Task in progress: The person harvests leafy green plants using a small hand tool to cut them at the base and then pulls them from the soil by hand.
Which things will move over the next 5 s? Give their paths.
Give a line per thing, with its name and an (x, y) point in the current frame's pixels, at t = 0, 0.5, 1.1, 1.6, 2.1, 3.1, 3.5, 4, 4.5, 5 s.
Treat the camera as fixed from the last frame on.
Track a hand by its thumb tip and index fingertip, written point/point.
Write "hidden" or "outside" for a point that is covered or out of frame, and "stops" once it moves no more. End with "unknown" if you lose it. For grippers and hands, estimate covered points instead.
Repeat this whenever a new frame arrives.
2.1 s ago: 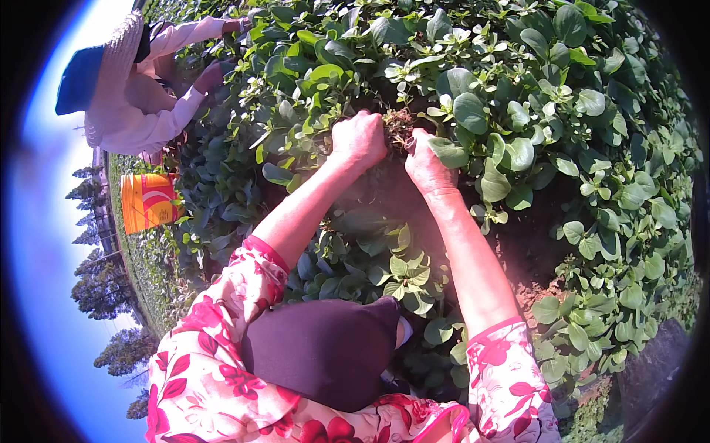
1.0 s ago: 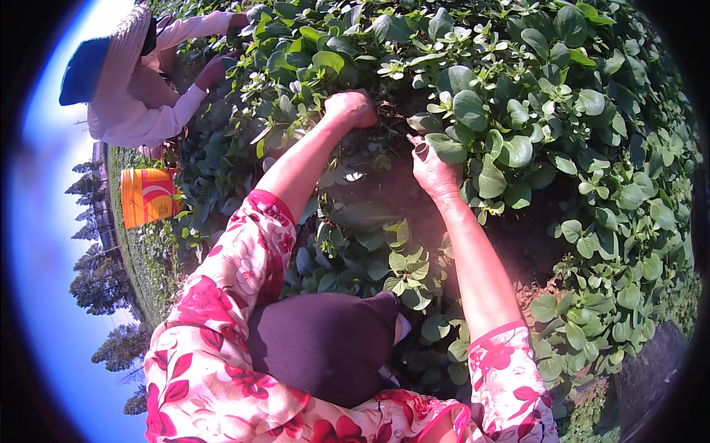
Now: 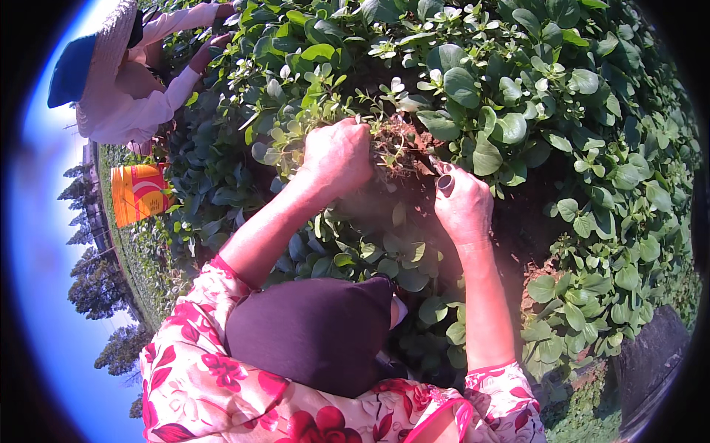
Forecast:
small metal weeding knife: (433, 164) (507, 250) (501, 266) (496, 279) (453, 231) (436, 198) (421, 189) (403, 188) (390, 172) (399, 174)
bunch of thin-stemmed leafy weeds: hidden hidden hidden hidden hidden (395, 147) (376, 110) (366, 148) (371, 143) (374, 152)
right hand: (446, 181)/(444, 170) (512, 277)/(510, 269) (552, 317)/(550, 308) (498, 306)/(503, 293) (460, 255)/(467, 244) (448, 230)/(456, 216) (436, 208)/(431, 198) (421, 209)/(414, 198) (393, 174)/(392, 172) (407, 180)/(403, 172)

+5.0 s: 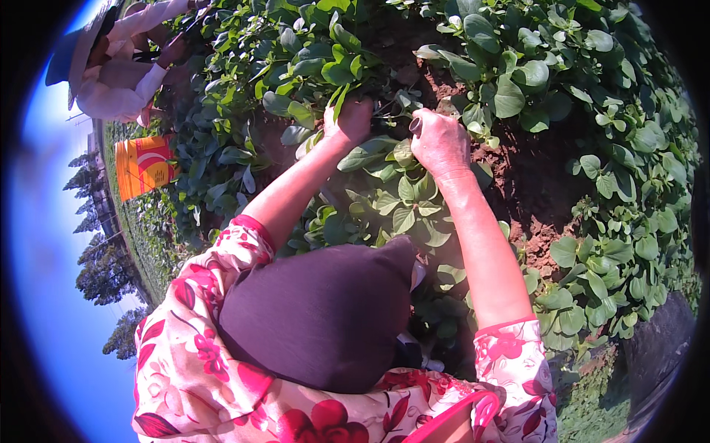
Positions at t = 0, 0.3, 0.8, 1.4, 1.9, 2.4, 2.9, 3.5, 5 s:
small metal weeding knife: (415, 125) (429, 142) (420, 106) (418, 116) (466, 93) (423, 87) (460, 107) (424, 135) (432, 159)
bunch of thin-stemmed leafy weeds: (388, 109) (390, 118) (401, 76) (403, 83) (402, 80) (399, 79) (412, 139) (389, 93) (406, 115)
left hand: (370, 114)/(371, 103) (373, 122)/(368, 108) (380, 84)/(379, 87) (379, 85)/(378, 84) (380, 95)/(380, 89) (388, 84)/(387, 84) (398, 150)/(388, 145) (373, 110)/(364, 105) (384, 146)/(384, 142)
right hand: (423, 132)/(419, 124) (436, 146)/(427, 130) (430, 129)/(428, 123) (428, 128)/(424, 122) (478, 127)/(480, 112) (434, 110)/(433, 96) (481, 148)/(481, 129) (451, 159)/(440, 144) (465, 182)/(454, 173)

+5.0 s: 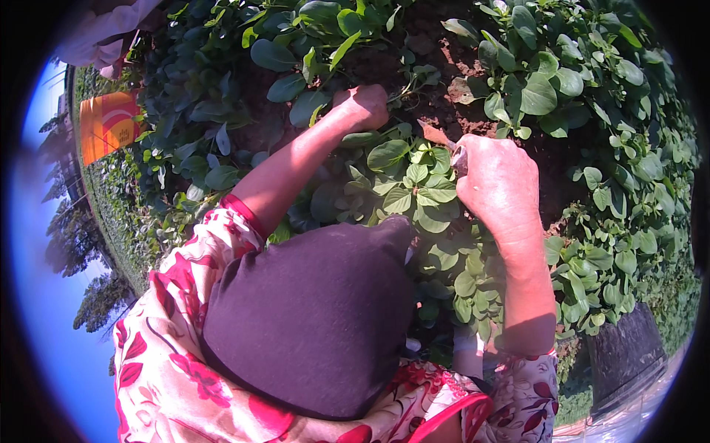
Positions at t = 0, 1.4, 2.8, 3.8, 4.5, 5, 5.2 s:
small metal weeding knife: (444, 141) (441, 120) (435, 159) (411, 148) (420, 172) (432, 188) (416, 182)
bunch of thin-stemmed leafy weeds: (406, 84) (402, 84) (380, 72) (388, 119) (394, 134) (392, 134) (398, 133)
left hand: (378, 114)/(377, 109) (385, 122)/(386, 117) (363, 104)/(356, 101) (378, 151)/(359, 136) (364, 151)/(365, 145) (371, 155)/(365, 148) (394, 162)/(381, 156)
right hand: (477, 171)/(466, 160) (468, 136)/(460, 128) (459, 178)/(461, 177) (430, 164)/(426, 161) (439, 191)/(439, 191) (443, 218)/(444, 214) (427, 204)/(434, 210)

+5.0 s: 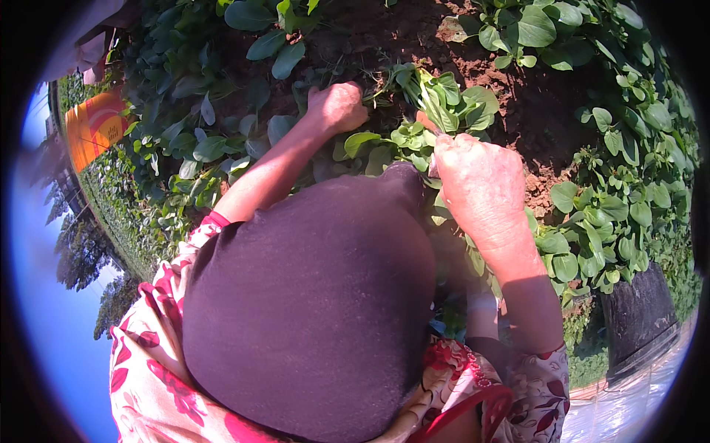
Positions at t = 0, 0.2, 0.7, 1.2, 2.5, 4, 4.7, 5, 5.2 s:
small metal weeding knife: (432, 128) (414, 124) (406, 100) (420, 127) (394, 119) (387, 68) (386, 79) (359, 83) (387, 92)
bunch of thin-stemmed leafy weeds: (385, 84) (391, 82) (379, 84) (385, 83) (339, 65) (340, 55) (334, 60) (337, 60) (319, 58)
left hand: (365, 107)/(358, 100) (389, 112)/(376, 107) (391, 120)/(386, 113) (374, 114)/(370, 111) (331, 97)/(332, 85) (320, 86)/(314, 82) (316, 94)/(314, 86) (319, 90)/(319, 83) (300, 93)/(304, 83)
right hand: (447, 160)/(448, 156) (428, 146)/(436, 153) (430, 102)/(425, 97) (446, 135)/(433, 127) (407, 136)/(404, 138) (401, 75)/(396, 68) (400, 84)/(397, 80) (381, 94)/(377, 88) (400, 107)/(394, 102)

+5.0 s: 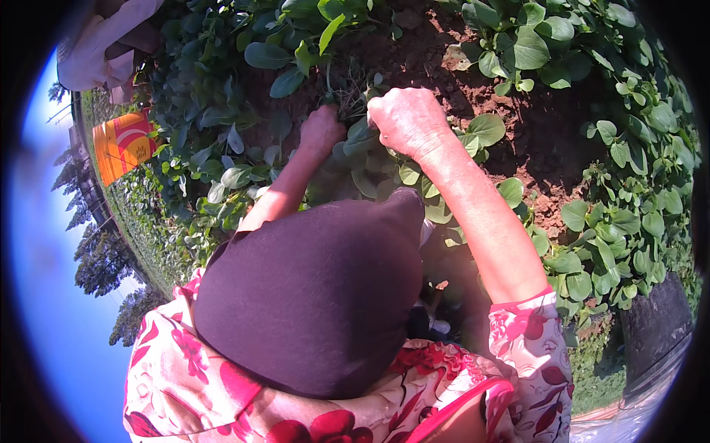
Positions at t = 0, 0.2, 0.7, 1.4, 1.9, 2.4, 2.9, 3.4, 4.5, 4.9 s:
small metal weeding knife: (372, 117) (397, 125) (433, 99) (443, 107) (480, 136) (442, 147) (589, 298) (545, 428) (567, 250) (473, 139)
bunch of thin-stemmed leafy weeds: (353, 93) (336, 92) (333, 64) (343, 56) (354, 60) (322, 61) outside hidden hidden hidden
left hand: (338, 123)/(337, 115) (320, 126)/(323, 116) (337, 93)/(336, 75) (338, 86)/(340, 71) (343, 91)/(342, 77) (309, 88)/(309, 71) (337, 22)/outside unknown
right hand: (392, 127)/(388, 121) (410, 139)/(404, 135) (457, 130)/(457, 125) (469, 127)/(462, 120) (513, 186)/(514, 155) (468, 178)/(465, 170) (582, 351)/(592, 330) (517, 439)/(521, 436) (576, 300)/(583, 276) (505, 181)/(495, 161)

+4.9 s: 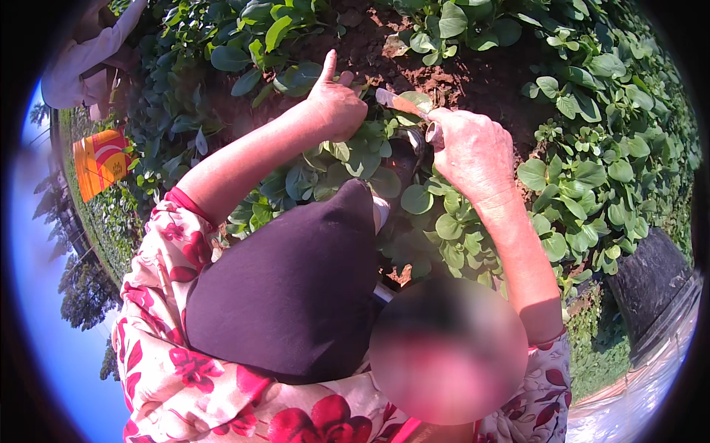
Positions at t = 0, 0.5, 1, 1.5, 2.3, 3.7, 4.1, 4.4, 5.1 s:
small metal weeding knife: (413, 109) (423, 104) (426, 87) (397, 102) (402, 104) (400, 126) (415, 114) (417, 117) (393, 120)
bunch of broad-leaved greens: (361, 138) (383, 107) (383, 106) (377, 98) (329, 81) (323, 93) (334, 91) (337, 85) (327, 78)
left hand: (344, 125)/(349, 112) (369, 103)/(373, 92) (374, 113)/(380, 104) (363, 116)/(359, 117) (338, 130)/(336, 131) (358, 107)/(362, 101) (364, 113)/(368, 99) (381, 116)/(380, 102) (352, 114)/(357, 106)
right hand: (450, 143)/(437, 125) (457, 130)/(446, 121) (466, 92)/(454, 88) (411, 111)/(404, 100) (434, 111)/(419, 103) (434, 138)/(432, 138) (449, 128)/(446, 126) (447, 127)/(444, 127) (425, 124)/(426, 126)

